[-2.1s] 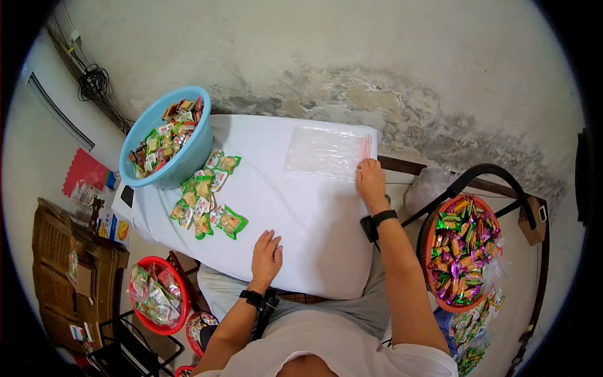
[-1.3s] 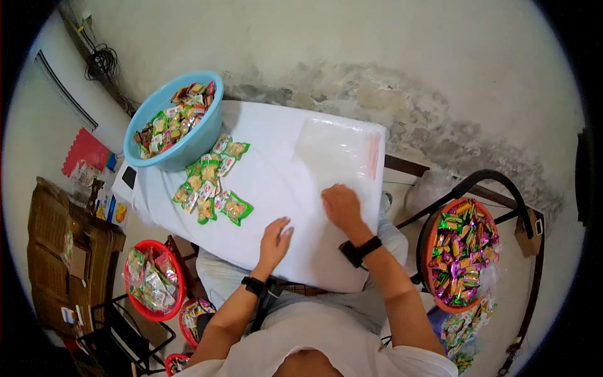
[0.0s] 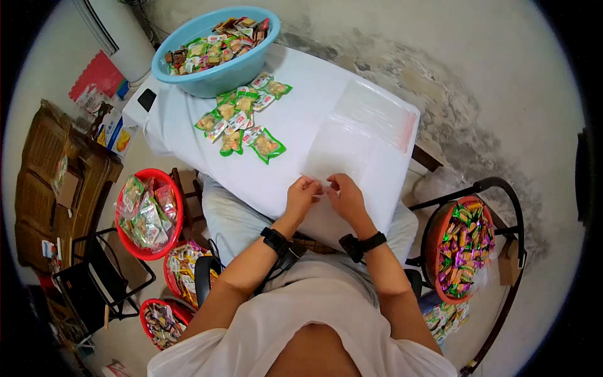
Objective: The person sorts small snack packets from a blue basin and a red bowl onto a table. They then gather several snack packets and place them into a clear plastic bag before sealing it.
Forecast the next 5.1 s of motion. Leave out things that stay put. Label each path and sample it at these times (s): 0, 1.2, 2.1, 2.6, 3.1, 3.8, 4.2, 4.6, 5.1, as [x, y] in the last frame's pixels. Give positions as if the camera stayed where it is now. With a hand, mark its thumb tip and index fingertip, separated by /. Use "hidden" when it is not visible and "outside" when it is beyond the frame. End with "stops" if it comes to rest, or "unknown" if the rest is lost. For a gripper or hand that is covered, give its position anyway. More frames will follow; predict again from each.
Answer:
clear plastic bag: [337, 158] [332, 150] [325, 152] [326, 157] [316, 155] [306, 160] [318, 155] [310, 153] [307, 157]
small green snack packet: [264, 144] [264, 144] [266, 144] [270, 163] [246, 191] [302, 171] [308, 153] [305, 144] [304, 147]
left hand: [318, 180]/[318, 182] [312, 180]/[307, 180] [252, 133]/[254, 122] [260, 144]/[261, 140] [221, 191]/[225, 185] [287, 184]/[291, 174] [295, 165]/[293, 154] [297, 155]/[287, 144] [310, 187]/[313, 171]
right hand: [328, 186]/[330, 183] [334, 184]/[334, 175] [338, 183]/[338, 179] [338, 189]/[339, 181] [313, 181]/[315, 179] [304, 192]/[304, 189] [303, 195]/[302, 190] [303, 195]/[305, 195] [312, 195]/[311, 191]

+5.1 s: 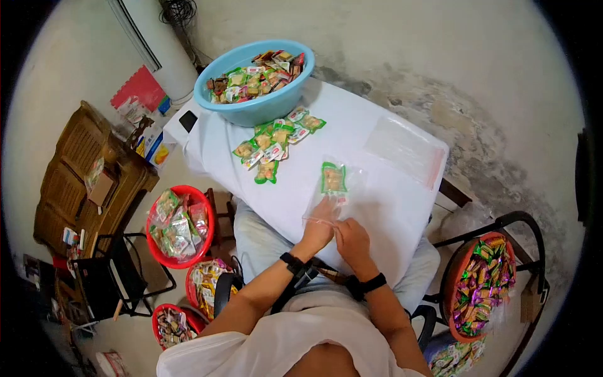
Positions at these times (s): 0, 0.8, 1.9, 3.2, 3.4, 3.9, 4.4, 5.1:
small green snack packet: [268, 169] [268, 169] [301, 237] [342, 202] [343, 187] [352, 184] [351, 178] [351, 178]
small green snack packet: hidden hidden hidden [280, 137] [280, 137] [280, 137] [280, 137] [267, 132]
left hand: [336, 219]/[340, 204] [307, 240]/[311, 228] [290, 228]/[297, 224] [325, 221]/[333, 210] [327, 224]/[335, 214] [330, 227]/[337, 218] [310, 195]/[310, 183] [270, 157]/[268, 144]
right hand: [336, 227]/[336, 223] [346, 228]/[348, 224] [328, 240]/[331, 224] [346, 219]/[341, 215] [344, 202]/[341, 199] [342, 209]/[345, 198] [364, 204]/[358, 193] [362, 209]/[356, 200]

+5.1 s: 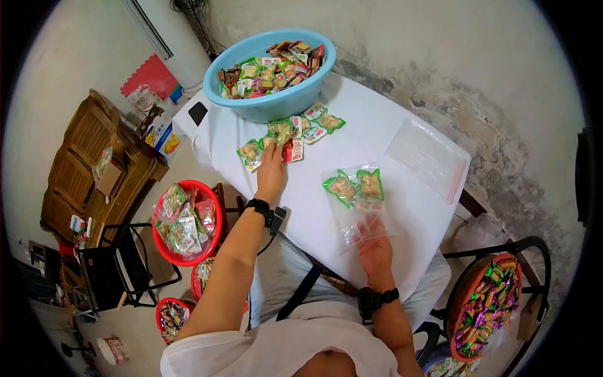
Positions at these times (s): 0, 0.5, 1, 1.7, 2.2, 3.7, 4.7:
small green snack packet: [281, 131] [285, 131] [294, 144] stops
red and white snack packet: [292, 151] [299, 141] [313, 170] [382, 274] [388, 265] [349, 192] [348, 191]
left hand: [283, 159]/[281, 144] [293, 148]/[290, 142] [286, 170]/[290, 163] [362, 270]/[374, 268] [353, 241]/[358, 234] [356, 247]/[362, 235] [307, 157]/[306, 134]
right hand: [380, 224]/[373, 212] [375, 233]/[367, 225] [368, 250]/[355, 243] [396, 274]/[388, 268] [400, 272]/[399, 266] [361, 215]/[357, 215] [365, 246]/[359, 243]

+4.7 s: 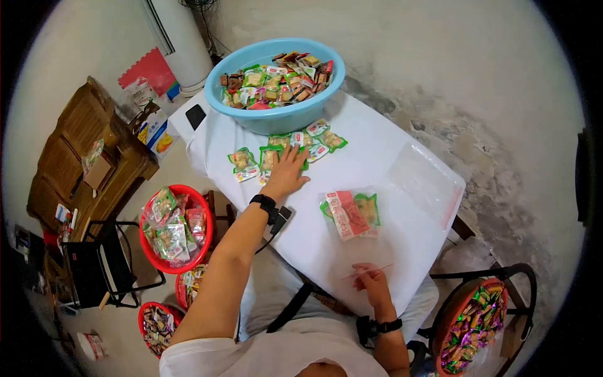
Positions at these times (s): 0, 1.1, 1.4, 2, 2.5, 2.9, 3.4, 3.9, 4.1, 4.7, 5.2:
small green snack packet: [298, 160] [283, 167] stops
red and white snack packet: [259, 106] [259, 106] [259, 106] [264, 102] [282, 91] [372, 260] [369, 258] [303, 191] [308, 193] stops
left hand: [307, 175]/[308, 152] [263, 93]/[266, 88] [240, 84]/[239, 81] [255, 99]/[250, 98] [260, 95]/[262, 91] [352, 288]/[365, 283] [354, 257]/[357, 243] [301, 181]/[299, 179] [300, 173]/[297, 166] [281, 114]/[283, 110] [255, 92]/[253, 87]
right hand: [359, 269]/[353, 265] [363, 268]/[358, 266] [361, 266]/[356, 265] [363, 263]/[358, 263] [366, 269]/[351, 270] [376, 272]/[369, 262] [376, 270]/[370, 261] [360, 260]/[354, 258] [365, 261]/[357, 259] [370, 250]/[363, 247] [368, 245]/[361, 244]

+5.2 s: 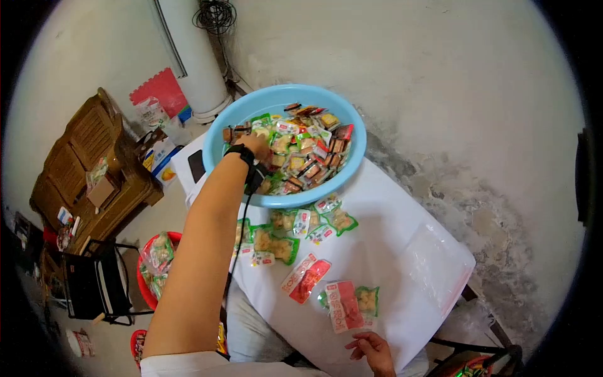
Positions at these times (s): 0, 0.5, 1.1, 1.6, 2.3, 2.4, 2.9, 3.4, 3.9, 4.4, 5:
large green tofu packet: [263, 131] [260, 116] [359, 320] [378, 307] [376, 330] [378, 327] [374, 324] [370, 348] [357, 356] [349, 371] outside
yellow and white snack packet: hidden hidden hidden hidden hidden hidden [253, 136] [275, 225] [306, 286] stops
left hand: [262, 151]/[260, 142] [254, 107]/[253, 103] [365, 308]/[374, 303] [276, 142]/[265, 143] [267, 141]/[270, 133] [271, 148]/[274, 140] [251, 121]/[249, 121] [256, 219]/[255, 205] [332, 339]/[335, 324] [345, 368]/[346, 362] [347, 365]/[356, 353]
right hand: [359, 343]/[353, 338] [369, 332]/[361, 330] [369, 323]/[365, 307] [382, 322]/[382, 309] [383, 336]/[382, 324] [385, 333]/[385, 322] [380, 330]/[383, 316] [368, 359]/[377, 339] [356, 369]/[367, 351] [358, 374]/[368, 362] outside/[371, 376]

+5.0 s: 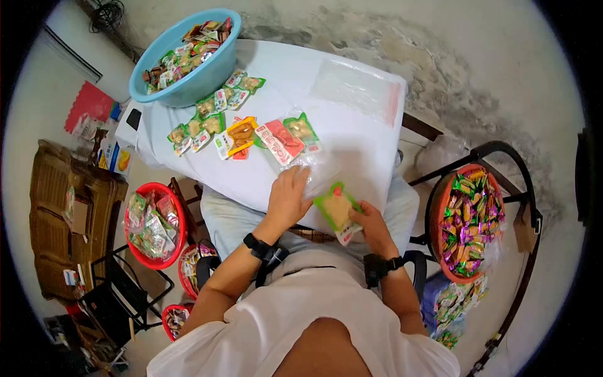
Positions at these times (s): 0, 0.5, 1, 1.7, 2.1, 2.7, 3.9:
large green tofu packet: [339, 211] [314, 183] [295, 140] [295, 138] [297, 140] [313, 179] [313, 175]
left hand: [311, 193]/[306, 169] [295, 181]/[301, 162] [299, 183]/[304, 167] [295, 173]/[297, 163] [295, 173]/[299, 169] [273, 170]/[272, 163] [294, 169]/[289, 156]
right hand: [353, 206]/[349, 204] [320, 181]/[317, 177] [306, 167]/[300, 162] [314, 151]/[302, 149] [306, 160]/[298, 163] [329, 203]/[324, 191] [322, 181]/[317, 181]

